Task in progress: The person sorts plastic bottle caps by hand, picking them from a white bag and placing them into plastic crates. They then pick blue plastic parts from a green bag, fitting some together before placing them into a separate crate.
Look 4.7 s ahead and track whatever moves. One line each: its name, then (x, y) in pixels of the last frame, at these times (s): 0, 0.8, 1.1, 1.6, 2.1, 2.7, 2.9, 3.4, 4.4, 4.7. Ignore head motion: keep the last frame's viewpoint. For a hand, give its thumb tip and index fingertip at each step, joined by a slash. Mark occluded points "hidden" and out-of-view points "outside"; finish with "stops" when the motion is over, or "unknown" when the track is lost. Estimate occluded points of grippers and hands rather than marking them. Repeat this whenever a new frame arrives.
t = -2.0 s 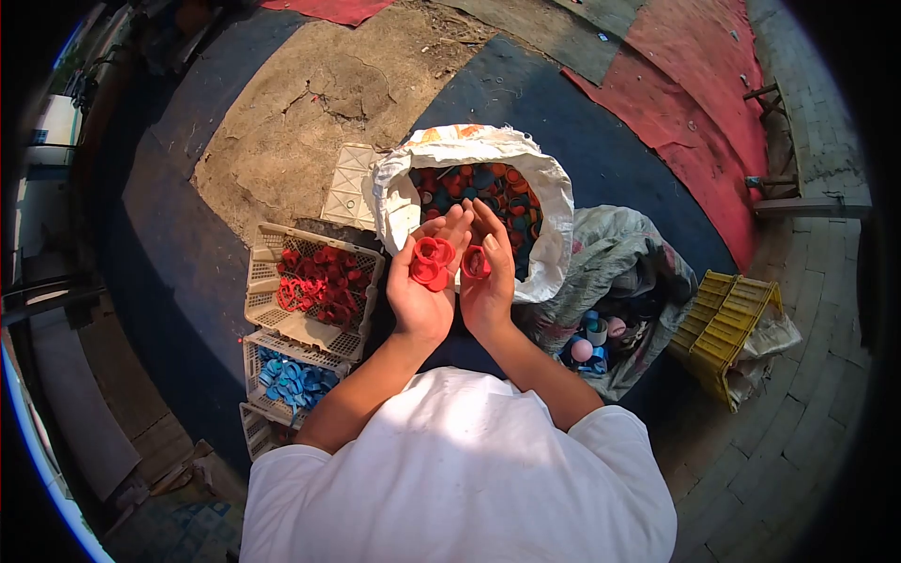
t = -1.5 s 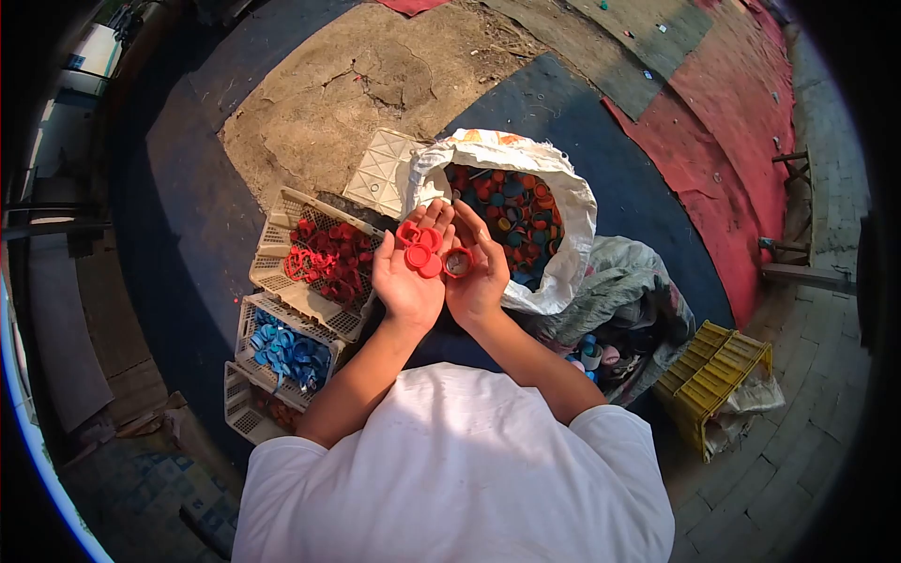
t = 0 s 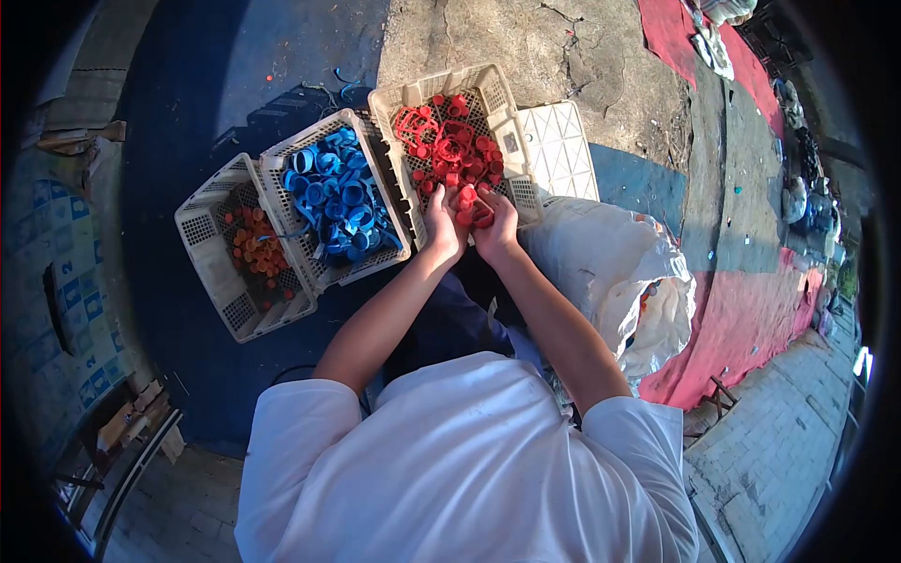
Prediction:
red bottle cap: hidden hidden hidden hidden hidden hidden hidden (632, 286) (671, 344) (670, 344)
left hand: (434, 186)/(459, 184) (440, 177)/(455, 179) (464, 197)/(476, 197) (556, 225)/(565, 234) (635, 317)/(638, 314) (650, 341)/(650, 338) (654, 330)/(653, 329) (664, 307)/(662, 307) (674, 346)/(669, 340) (670, 346)/(664, 340)
right hand: (489, 192)/(476, 186) (499, 192)/(486, 187) (516, 244)/(505, 239) (607, 349)/(607, 339) (638, 383)/(643, 377) (632, 302)/(635, 295) (623, 286)/(628, 276) (628, 287)/(632, 279) (666, 352)/(669, 343) (667, 352)/(668, 344)

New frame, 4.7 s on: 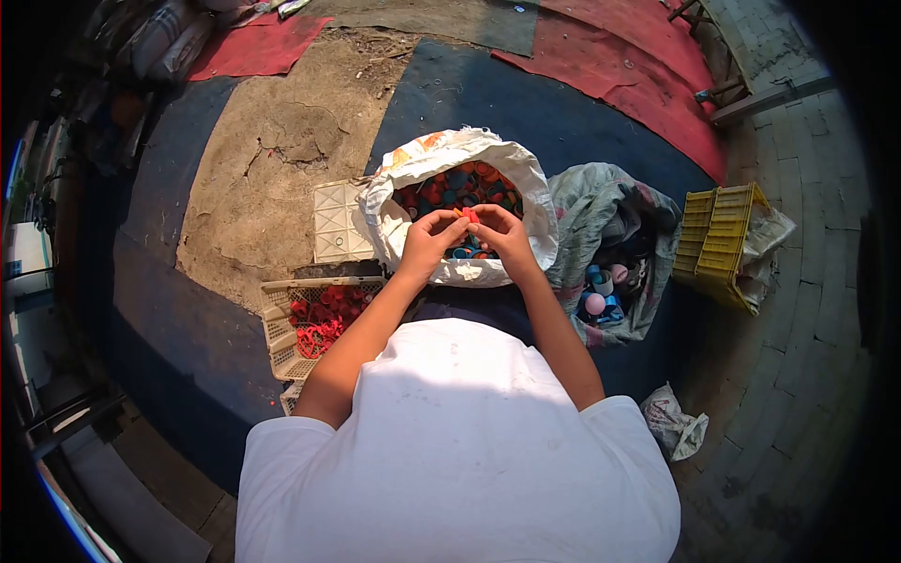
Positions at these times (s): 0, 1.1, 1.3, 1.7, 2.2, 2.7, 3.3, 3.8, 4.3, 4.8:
red bottle cap: (467, 214) (439, 223) (427, 236) (397, 246) (377, 262) (387, 256) (425, 252) (387, 264) (383, 279) (389, 274)
red bottle cap: (473, 217) (453, 224) (440, 215) (400, 224) (379, 240) (389, 233) (430, 232) (386, 245) (382, 260) (389, 254)
red bottle cap: hidden hidden hidden hidden hidden (465, 203) (447, 223) (396, 229) (390, 245) (398, 241)
left hand: (463, 221)/(465, 218) (416, 192)/(448, 186) (409, 190)/(445, 181) (370, 202)/(398, 178) (345, 223)/(374, 198) (357, 213)/(388, 190) (404, 203)/(444, 190) (358, 224)/(388, 201) (354, 241)/(382, 216) (361, 235)/(389, 211)
right hand: (471, 225)/(471, 213) (452, 240)/(454, 211) (433, 255)/(428, 218) (487, 215)/(493, 208) (458, 205)/(458, 198) (466, 202)/(469, 202) (457, 221)/(452, 214) (475, 199)/(476, 198) (464, 185)/(463, 170) (451, 191)/(461, 183)

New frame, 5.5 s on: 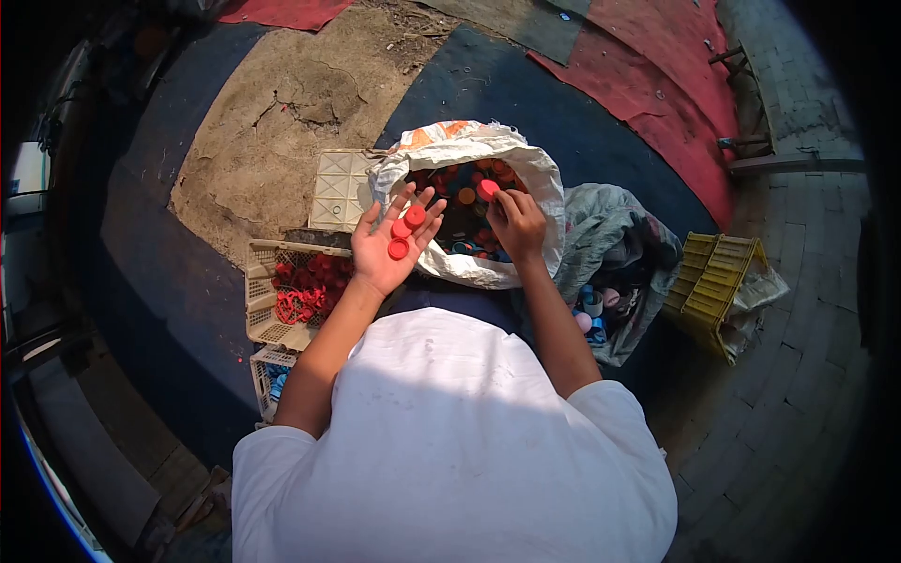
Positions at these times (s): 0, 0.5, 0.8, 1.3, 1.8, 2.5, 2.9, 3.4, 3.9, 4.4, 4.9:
red bottle cap: (397, 249) (414, 248) (414, 256) (404, 261) (384, 273) (386, 288) (393, 281) (400, 273) (400, 276) (435, 262) hidden
red bottle cap: (401, 228) (421, 229) (413, 236) (401, 249) (380, 262) (381, 277) (388, 269) (397, 262) (398, 265) hidden hidden
red bottle cap: (415, 215) (433, 221) (435, 222) (427, 226) (401, 238) (403, 251) (411, 244) (421, 236) (422, 240) hidden hidden
large red bottle cap: (487, 190) (446, 216) (414, 232) (406, 235) (383, 249) (384, 264) (390, 256) (400, 249) (400, 252) (435, 245) (447, 228)
red bottle cap: hidden hidden hidden hidden hidden hidden (446, 195) (476, 198) (495, 199) (473, 210) (483, 217)
left hand: (378, 202)/(412, 185) (403, 195)/(439, 187) (404, 195)/(439, 192) (391, 198)/(428, 194) (366, 219)/(398, 206) (366, 235)/(398, 222) (376, 227)/(407, 214) (387, 218)/(417, 207) (390, 220)/(418, 209) (449, 215)/(455, 220) (484, 221)/(484, 217)
right hand: (496, 206)/(498, 192) (466, 231)/(459, 220) (441, 253)/(426, 240) (495, 208)/(492, 204) (472, 210)/(476, 204) (435, 184)/(438, 184) (450, 194)/(448, 196) (483, 205)/(482, 196) (496, 211)/(501, 199) (482, 220)/(475, 207) (491, 231)/(486, 218)

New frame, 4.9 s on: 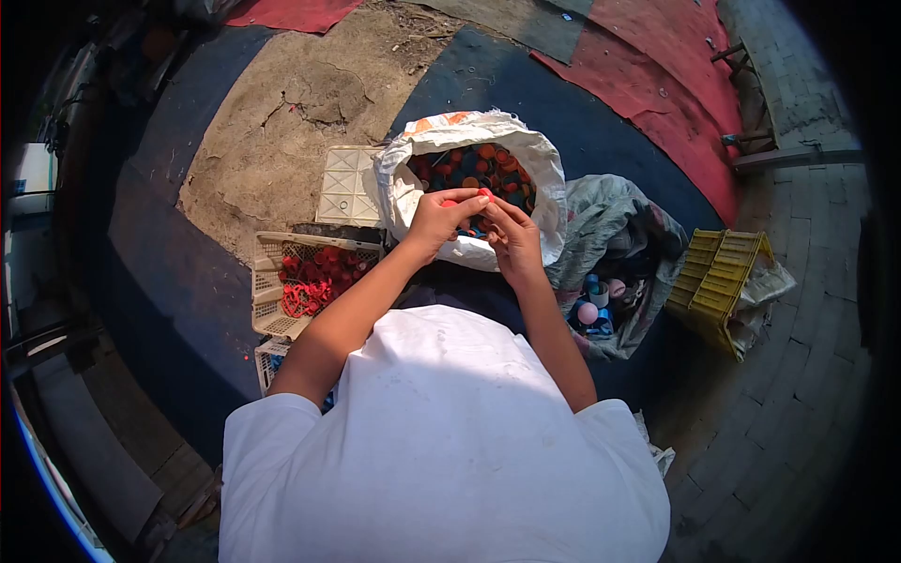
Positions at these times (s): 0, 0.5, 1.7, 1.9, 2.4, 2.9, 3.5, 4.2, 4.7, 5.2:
red bottle cap: hidden hidden hidden hidden (430, 223) (410, 222) (379, 239) (380, 234) (413, 216) (409, 222)
red bottle cap: hidden hidden hidden hidden (447, 196) (440, 192) (398, 206) (391, 195) (426, 175) hidden
large red bottle cap: (449, 205) hidden (455, 198) (459, 200) (433, 200) (425, 203) (387, 222) (379, 213) (411, 194) (402, 202)
red bottle cap: (484, 194) (481, 197) (490, 188) (502, 187) (496, 197) hidden hidden hidden hidden hidden
red bottle cap: hidden hidden hidden hidden hidden hidden hidden (441, 168) (434, 193) (417, 198)
left hand: (484, 197)/(485, 195) (476, 197)/(485, 199) (486, 193)/(492, 190) (489, 199)/(493, 192) (432, 174)/(456, 175) (407, 182)/(438, 175) (371, 204)/(389, 188) (361, 197)/(378, 178) (395, 174)/(414, 156) (380, 190)/(388, 162)
right hand: (492, 208)/(487, 197) (486, 206)/(486, 196) (499, 195)/(498, 184) (510, 189)/(510, 184) (503, 196)/(502, 195) (420, 218)/(418, 204) (421, 166)/(424, 161) (446, 169)/(447, 166) (442, 196)/(443, 192) (429, 159)/(400, 151)

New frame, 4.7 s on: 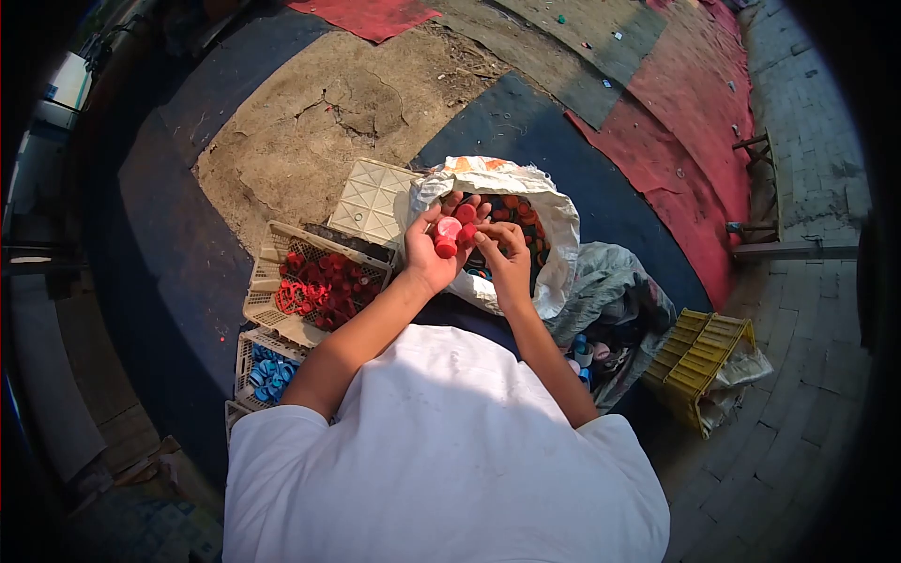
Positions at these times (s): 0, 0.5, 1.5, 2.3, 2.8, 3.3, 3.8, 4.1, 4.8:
red bottle cap: (445, 248) (442, 254) (305, 332) (285, 324) hidden hidden hidden hidden hidden
large red bottle cap: (448, 228) (441, 233) (292, 312) (287, 317) hidden hidden hidden hidden hidden
red bottle cap: (469, 232) (455, 233) (314, 327) hidden hidden hidden hidden hidden hidden
left hand: (438, 206)/(459, 194) (427, 218)/(437, 194) (276, 320)/(273, 311) (272, 325)/(280, 317) (277, 328)/(289, 318) (302, 330)/(309, 324) (339, 326)/(347, 321) (378, 292)/(391, 288) (430, 272)/(461, 253)
right hand: (476, 237)/(477, 233) (474, 200)/(448, 186) (304, 295)/(291, 295) (289, 311)/(284, 310) (298, 309)/(300, 307) (337, 319)/(338, 322) (448, 318)/(443, 312) (512, 309)/(512, 307) (487, 241)/(491, 224)

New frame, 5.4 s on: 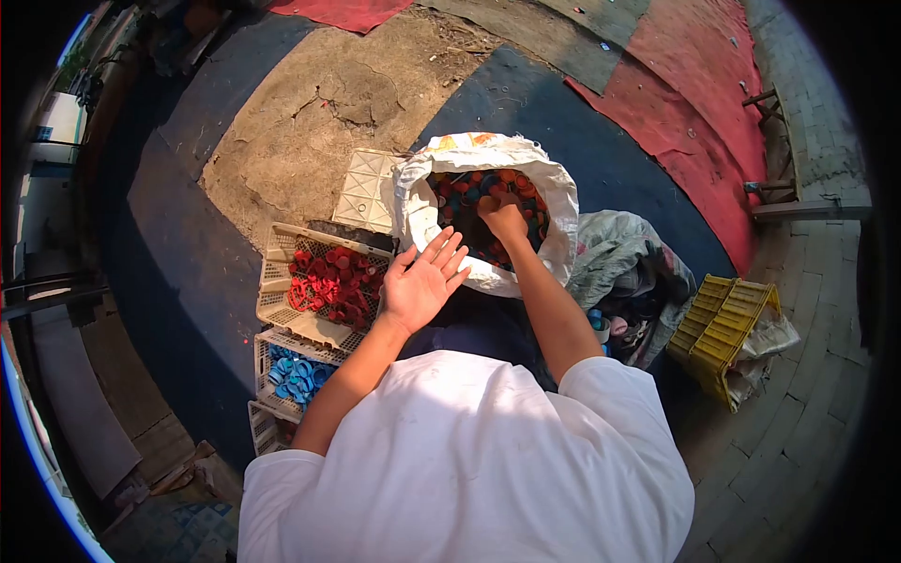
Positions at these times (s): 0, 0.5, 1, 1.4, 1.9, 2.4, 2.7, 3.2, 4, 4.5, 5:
yellow bottle cap: (474, 226) (463, 249) (444, 264) (444, 269) (444, 273) (452, 265) (476, 258) (482, 264) (486, 262) (474, 265) (469, 262)
orange bottle cap: hidden hidden hidden hidden hidden (494, 201) (492, 244) (491, 246) (491, 243) (484, 244) (469, 243)
orange bottle cap: hidden hidden hidden hidden hidden hidden hidden (503, 252) (504, 266) (484, 264) (454, 267)
left hand: (412, 246)/(451, 231) (447, 225)/(469, 223) (435, 239)/(452, 239) (434, 245)/(451, 240) (432, 249)/(450, 243) (440, 242)/(456, 235) (460, 225)/(480, 225) (481, 238)/(492, 231) (469, 234)/(492, 225) (462, 237)/(482, 229) (448, 238)/(465, 227)
right hand: (481, 203)/(493, 201) (461, 269)/(471, 235) (497, 190)/(508, 181) (493, 188)/(504, 179) (491, 190)/(501, 190) (495, 204)/(502, 196) (492, 253)/(497, 238) (502, 268)/(504, 240) (505, 276)/(505, 255) (488, 283)/(482, 259) (515, 205)/(512, 204)

